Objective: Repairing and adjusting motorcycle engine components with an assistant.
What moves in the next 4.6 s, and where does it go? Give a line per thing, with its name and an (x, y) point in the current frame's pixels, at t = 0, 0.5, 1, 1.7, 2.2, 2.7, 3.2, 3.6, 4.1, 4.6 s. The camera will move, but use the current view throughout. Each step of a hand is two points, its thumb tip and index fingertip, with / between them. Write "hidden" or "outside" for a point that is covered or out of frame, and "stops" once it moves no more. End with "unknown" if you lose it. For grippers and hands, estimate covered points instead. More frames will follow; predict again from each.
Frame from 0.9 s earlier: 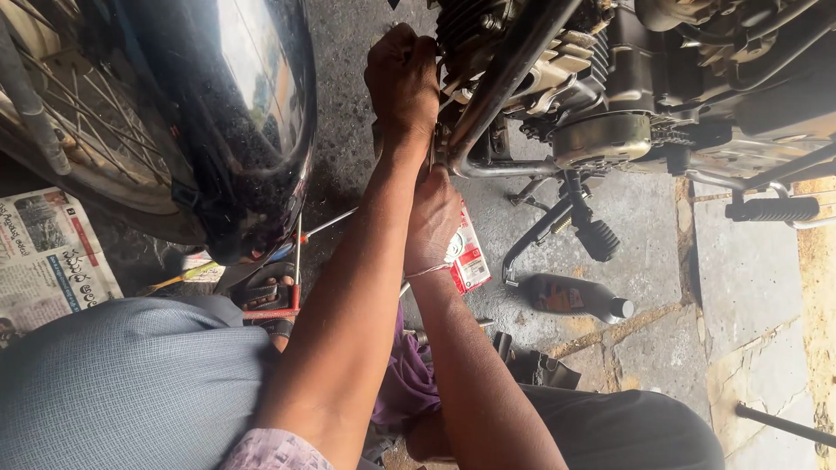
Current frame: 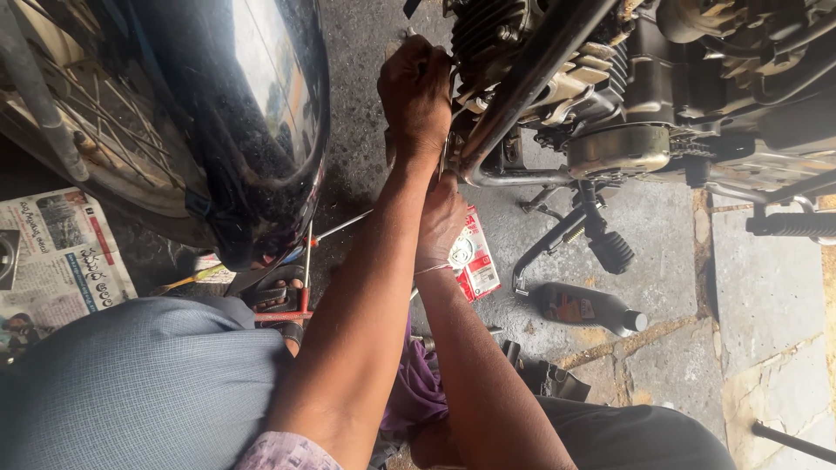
metal socket wrench: (441, 162) (419, 133) (436, 209) (486, 295) (483, 299) (491, 300) stops
left hand: (437, 47)/(436, 74) (410, 35)/(427, 51) (457, 56)/(457, 38) (452, 79)/(452, 76) (443, 89)/(447, 87) (446, 88)/(454, 87) (452, 90)/(461, 87) (453, 88)/(465, 82) (453, 89)/(465, 87) (464, 86)/(475, 87)
right hand: (408, 177)/(429, 188) (416, 164)/(405, 180) (444, 244)/(426, 262) (495, 339)/(474, 357) (496, 342)/(475, 361) (502, 344)/(480, 363) stops

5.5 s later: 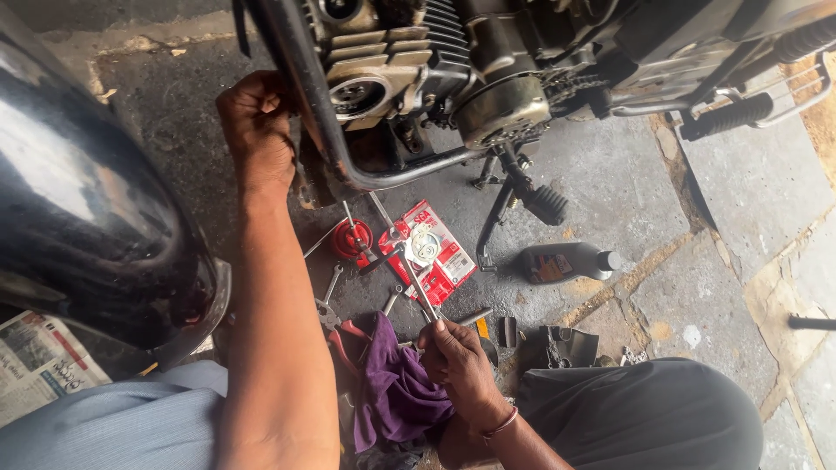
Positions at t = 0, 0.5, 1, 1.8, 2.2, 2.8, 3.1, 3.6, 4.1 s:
metal socket wrench: (415, 283) (401, 278) (312, 140) (323, 106) (327, 114) (337, 116) (322, 116) (323, 125) (341, 129)
left hand: (296, 94)/(298, 90) (295, 85)/(294, 81) (297, 76)/(311, 83) (309, 40)/(317, 35) (325, 52)/(327, 43) (328, 60)/(306, 42) (303, 54)/(322, 54) (312, 57)/(322, 52) (332, 68)/(325, 50)
right hand: (439, 321)/(424, 347) (425, 312)/(412, 337) (316, 175)/(302, 202) (315, 152)/(318, 161) (309, 155)/(321, 166) (321, 160)/(329, 167) (312, 163)/(317, 163) (298, 165)/(308, 166) (311, 170)/(321, 174)

